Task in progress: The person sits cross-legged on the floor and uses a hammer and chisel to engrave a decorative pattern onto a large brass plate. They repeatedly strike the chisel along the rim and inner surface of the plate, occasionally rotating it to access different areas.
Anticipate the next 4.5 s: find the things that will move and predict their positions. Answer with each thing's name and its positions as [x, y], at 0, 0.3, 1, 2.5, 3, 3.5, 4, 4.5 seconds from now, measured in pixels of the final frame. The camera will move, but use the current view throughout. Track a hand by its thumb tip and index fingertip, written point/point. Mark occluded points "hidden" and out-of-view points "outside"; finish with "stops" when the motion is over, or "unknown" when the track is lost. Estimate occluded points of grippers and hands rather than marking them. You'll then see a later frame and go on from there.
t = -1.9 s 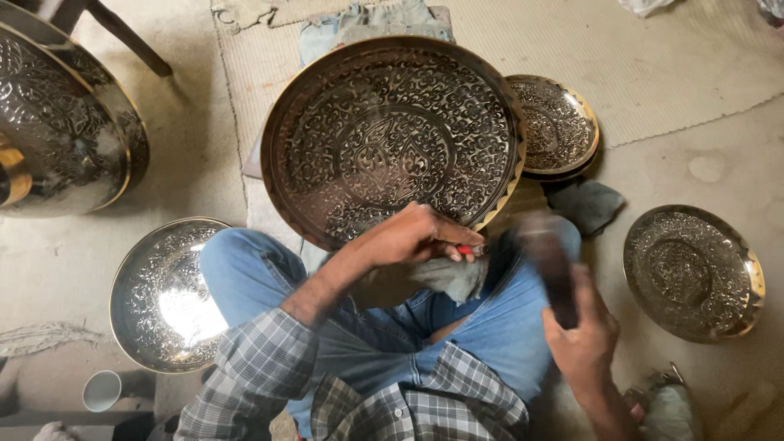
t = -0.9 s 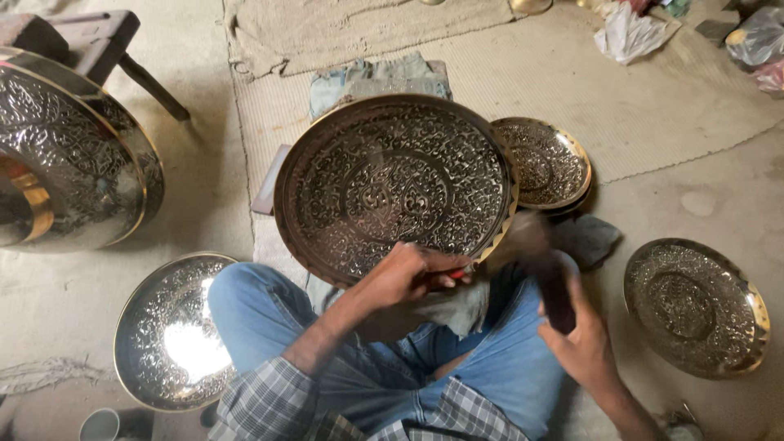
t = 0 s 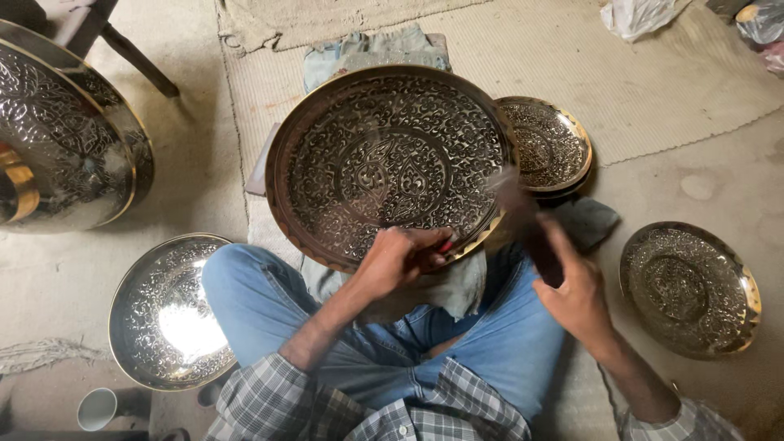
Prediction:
dark wooden mallet stick: [529, 230] [500, 245] [604, 184] [575, 307] [587, 335] [519, 303] [482, 302] [502, 289]
small red-handled chisel: [446, 245] [445, 244] [262, 236] [438, 268] [434, 274] [432, 277] [429, 272] [428, 262]
left hand: [425, 258]/[451, 227] [416, 264]/[446, 232] [286, 249]/[264, 226] [418, 268]/[459, 253] [417, 278]/[452, 266] [408, 282]/[451, 272] [398, 278]/[447, 263] [404, 268]/[442, 248]
right hand: [537, 276]/[549, 214] [541, 284]/[523, 227] [533, 228]/[553, 209] [515, 329]/[543, 322] [524, 339]/[556, 339] [503, 345]/[541, 304] [500, 347]/[507, 299] [500, 339]/[523, 280]

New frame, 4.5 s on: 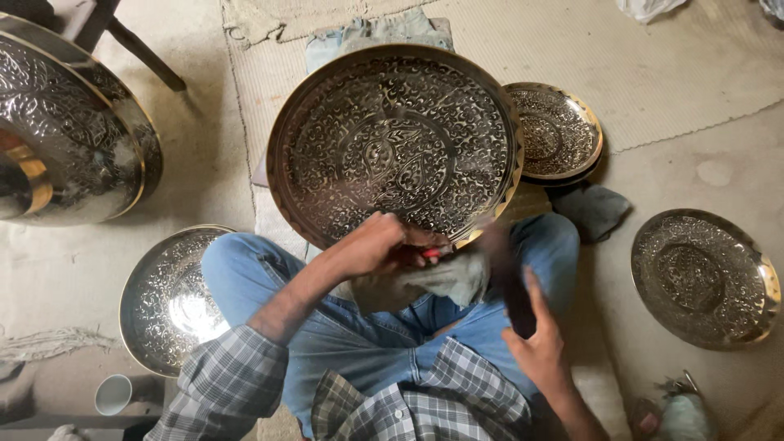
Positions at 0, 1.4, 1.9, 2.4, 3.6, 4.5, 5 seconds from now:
dark wooden mallet stick: [510, 279] [526, 254] [551, 276] [584, 297] [530, 276] [518, 264] [551, 257]
small red-handled chisel: [434, 252] [427, 242] [454, 245] [455, 260] [445, 253] [446, 243] [440, 244]
left hand: [410, 258]/[448, 238] [402, 251]/[431, 228] [430, 256]/[467, 231] [430, 259]/[471, 250] [421, 263]/[462, 242] [418, 258]/[456, 228] [423, 249]/[447, 229]
right hand: [507, 329]/[531, 270] [502, 304]/[535, 244] [521, 314]/[564, 276] [540, 325]/[595, 296] [519, 324]/[546, 273] [521, 311]/[536, 251] [522, 296]/[547, 240]

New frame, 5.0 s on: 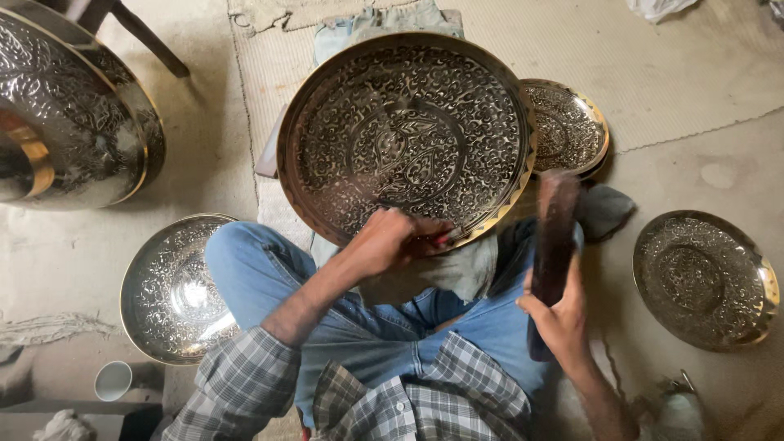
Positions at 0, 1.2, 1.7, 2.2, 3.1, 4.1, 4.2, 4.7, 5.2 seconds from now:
dark wooden mallet stick: [552, 255] [536, 278] [517, 273] [545, 260] [541, 222] [496, 229] [506, 237] [593, 264] [542, 270]
small red-handled chisel: [442, 239] [466, 251] [464, 250] [461, 246] [452, 229] [449, 229] [447, 224] [476, 239] [474, 248]
left hand: [424, 243]/[450, 224] [440, 253]/[481, 242] [437, 254]/[481, 242] [425, 255]/[475, 235] [427, 245]/[455, 211] [426, 246]/[450, 217] [423, 246]/[451, 210] [463, 247]/[486, 225] [453, 249]/[489, 235]
right hand: [522, 293]/[549, 238] [544, 321]/[562, 296] [542, 314]/[550, 275] [534, 315]/[566, 256] [530, 279]/[557, 218] [533, 279]/[524, 219] [527, 290]/[532, 228] [547, 307]/[584, 278] [560, 316]/[575, 277]

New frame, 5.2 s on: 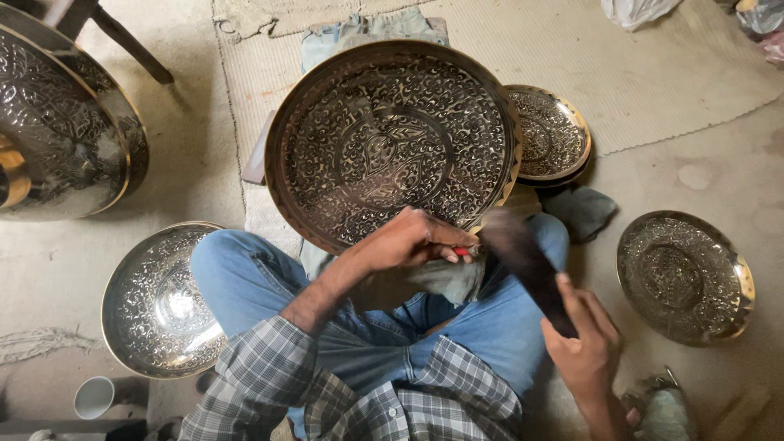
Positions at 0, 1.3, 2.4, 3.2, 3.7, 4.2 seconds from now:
dark wooden mallet stick: [530, 272] [530, 239] [510, 234] [542, 267] [548, 266] [574, 243]
small red-handled chisel: [463, 251] [456, 239] [450, 234] [471, 248] [473, 245] [468, 239]
left hand: [443, 253]/[478, 238] [433, 250]/[464, 220] [440, 246]/[454, 218] [451, 249]/[486, 233] [447, 249]/[484, 232] [445, 244]/[480, 223]
right hand: [549, 316]/[562, 278] [537, 293]/[553, 231] [522, 281]/[538, 218] [566, 312]/[581, 267] [556, 308]/[581, 252] [556, 296]/[591, 231]

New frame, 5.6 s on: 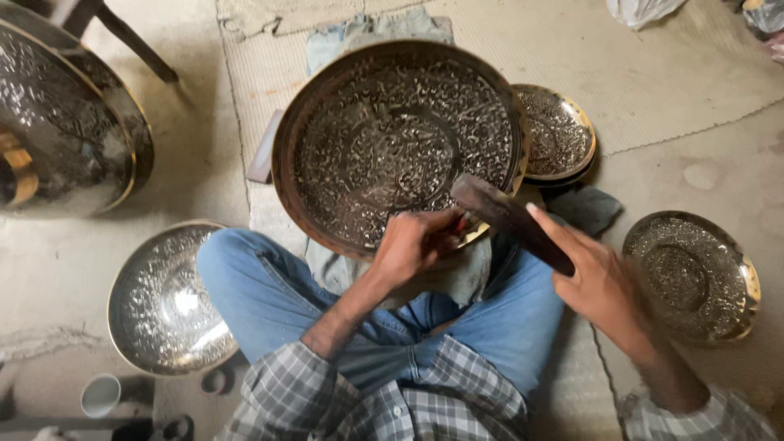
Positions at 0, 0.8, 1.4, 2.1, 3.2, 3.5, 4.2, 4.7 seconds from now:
dark wooden mallet stick: [512, 225] [606, 133] [515, 157] [515, 177] [611, 330] [495, 287] [557, 311] [516, 290]
small red-handled chisel: [461, 225] [270, 216] [261, 171] hidden [440, 262] stops
left hand: [441, 239]/[457, 212] [292, 233]/[271, 212] [270, 186]/[253, 159] [272, 163]/[270, 147] [426, 268]/[457, 257] [414, 268]/[450, 264] [413, 266]/[454, 255] [406, 264]/[450, 258]
right hand: [562, 273]/[540, 209] [525, 197]/[558, 176] [493, 220]/[518, 204] [487, 237]/[512, 222] [541, 329]/[602, 319] [508, 330]/[525, 296] [511, 331]/[551, 307] [497, 334]/[517, 292]

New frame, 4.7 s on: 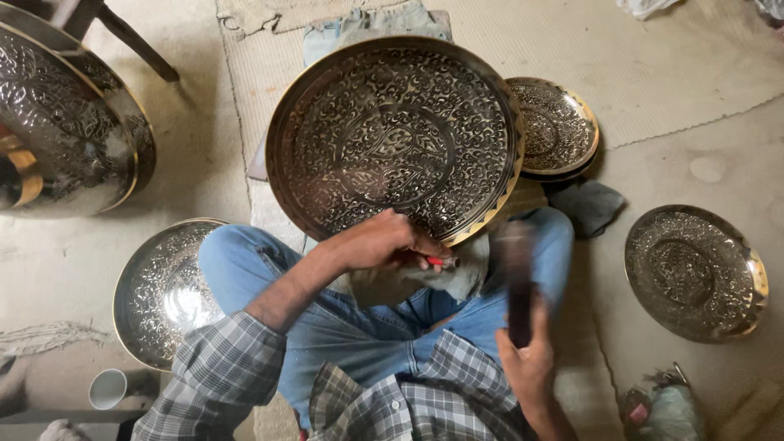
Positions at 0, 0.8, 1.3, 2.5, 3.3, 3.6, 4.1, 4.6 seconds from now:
dark wooden mallet stick: [518, 285] [511, 274] [514, 254] [479, 261] [602, 301] [529, 284] [501, 281] [517, 269]
small red-handled chisel: [437, 261] [429, 252] [427, 245] [426, 240] [450, 250] [447, 256] [445, 255] [445, 248]
left hand: [406, 260]/[450, 254] [403, 255]/[440, 240] [412, 253]/[435, 233] [403, 253]/[427, 234] [426, 254]/[463, 240] [420, 255]/[460, 247] [416, 253]/[461, 245] [416, 253]/[457, 235]
right hand: [499, 330]/[518, 288] [501, 322]/[532, 268] [502, 311]/[517, 254] [500, 304]/[513, 250] [544, 312]/[594, 290] [519, 320]/[538, 281] [520, 317]/[542, 275] [514, 311]/[539, 263]

